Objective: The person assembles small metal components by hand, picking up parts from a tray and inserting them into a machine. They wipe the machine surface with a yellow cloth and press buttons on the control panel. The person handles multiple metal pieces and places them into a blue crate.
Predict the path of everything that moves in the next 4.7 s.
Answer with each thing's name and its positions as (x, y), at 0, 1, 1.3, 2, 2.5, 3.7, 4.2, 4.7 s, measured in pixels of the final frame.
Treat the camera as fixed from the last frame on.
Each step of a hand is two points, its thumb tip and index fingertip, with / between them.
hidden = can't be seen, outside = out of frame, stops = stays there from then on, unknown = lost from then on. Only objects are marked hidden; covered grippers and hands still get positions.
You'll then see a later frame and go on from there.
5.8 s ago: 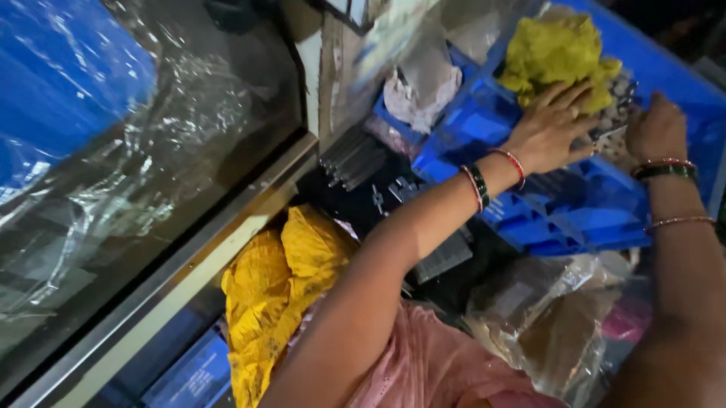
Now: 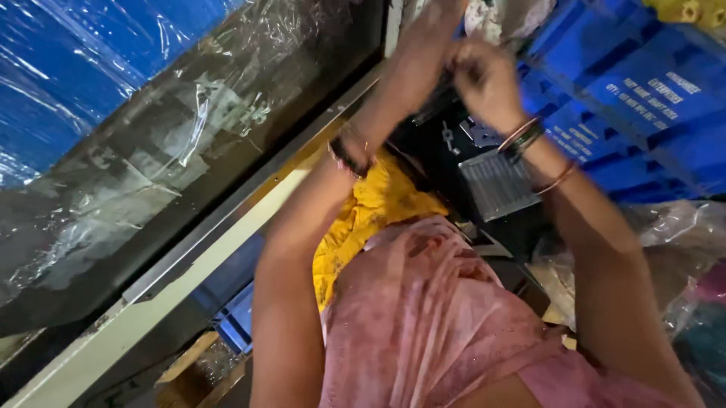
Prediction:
slim steel shaft: hidden (417, 169) (419, 172) (414, 167) (416, 170) (457, 153) (463, 161) (463, 161)
small metal plug gauge: (448, 137) (448, 137) (412, 156) (441, 133) stops
left hand: (436, 67)/(454, 22) (426, 166)/(409, 152) (427, 170)/(409, 159) (416, 161)/(399, 166) (424, 166)/(407, 164) (445, 98)/(454, 108) (430, 111)/(449, 111) (436, 105)/(459, 105)
right hand: (470, 73)/(458, 58) (434, 120)/(429, 110) (424, 158)/(417, 150) (458, 130)/(450, 124) (453, 134)/(453, 138) (458, 159)/(453, 141) unknown

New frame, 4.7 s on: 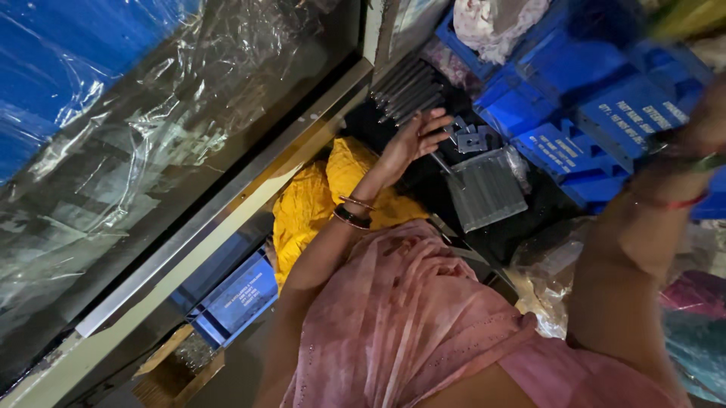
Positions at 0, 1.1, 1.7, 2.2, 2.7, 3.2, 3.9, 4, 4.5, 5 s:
olive-yellow patterned cloth: (686, 19) (426, 140) (400, 149) (391, 156) (352, 132) (387, 147) (384, 131) (381, 132) (369, 150) (342, 151)
left hand: (416, 111)/(441, 109) (385, 136)/(389, 106) (381, 151)/(394, 143) (370, 150)/(391, 145) (347, 140)/(371, 133) (379, 146)/(405, 140) (398, 150)/(346, 111) (397, 143)/(348, 109) (370, 144)/(358, 124) (346, 147)/(350, 138)
right hand: (616, 64)/(687, 17) (429, 115)/(405, 106) (374, 140)/(358, 141) (378, 120)/(362, 122) (377, 172)/(373, 133) (400, 123)/(394, 118) (412, 137)/(401, 112) (407, 149)/(403, 120) (373, 170)/(358, 151) (415, 144)/(350, 163)

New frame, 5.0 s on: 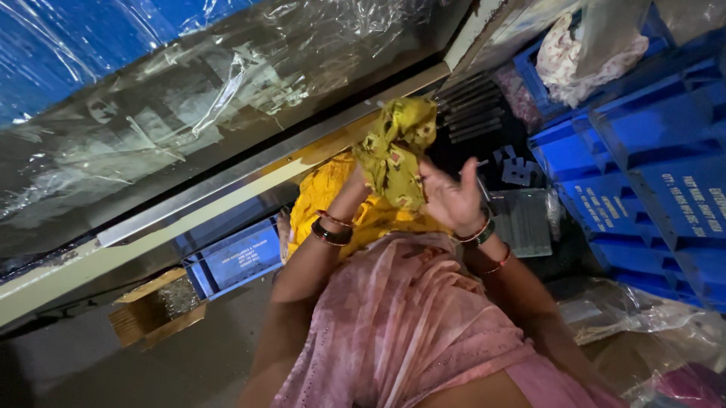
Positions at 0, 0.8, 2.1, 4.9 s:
olive-yellow patterned cloth: (396, 147) (436, 150) (431, 157) hidden
left hand: (397, 145)/(404, 138) (435, 162)/(440, 153) (424, 148)/(446, 152) outside
right hand: (474, 161)/(403, 160) (440, 144)/(434, 120) (449, 140)/(458, 122) unknown

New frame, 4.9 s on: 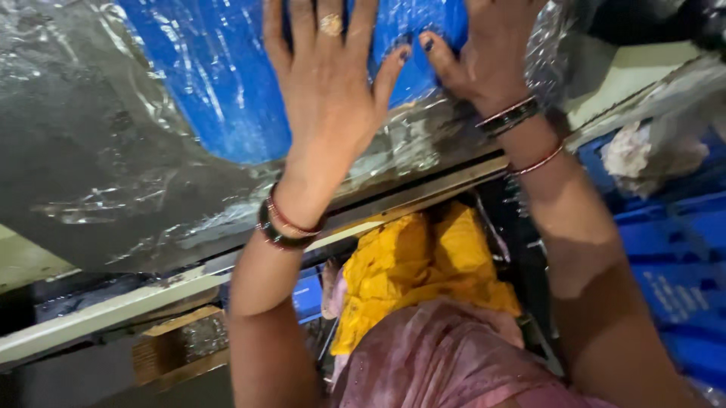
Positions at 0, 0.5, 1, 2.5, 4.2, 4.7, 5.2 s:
sliding machine door with plastic-covered blue window: (272, 85) (272, 85) (272, 85) (272, 85) (272, 85) (281, 45) (268, 67)
left hand: (401, 50)/outside (438, 58)/outside (404, 41)/outside (414, 34)/outside (511, 37)/outside (637, 48)/(648, 14) (588, 74)/(582, 16)

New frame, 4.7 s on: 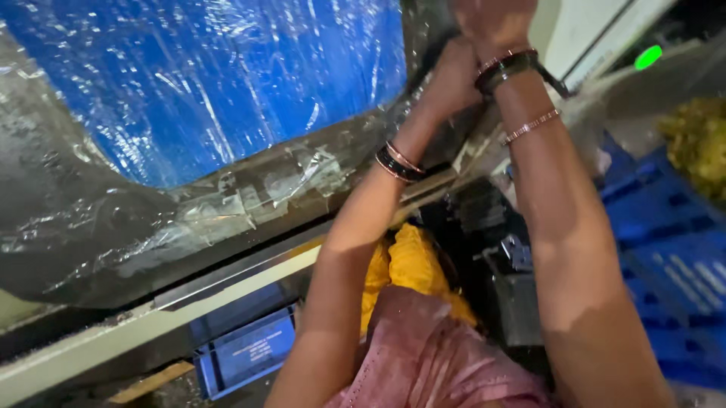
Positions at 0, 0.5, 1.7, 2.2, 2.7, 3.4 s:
sliding machine door with plastic-covered blue window: (216, 102) (198, 126) (46, 212) stops
slim steel shaft: hidden hidden (200, 69) (217, 87) (228, 100) (451, 185)
left hand: (490, 80)/(490, 55) (446, 101)/(431, 60) (219, 193)/(211, 157) unknown

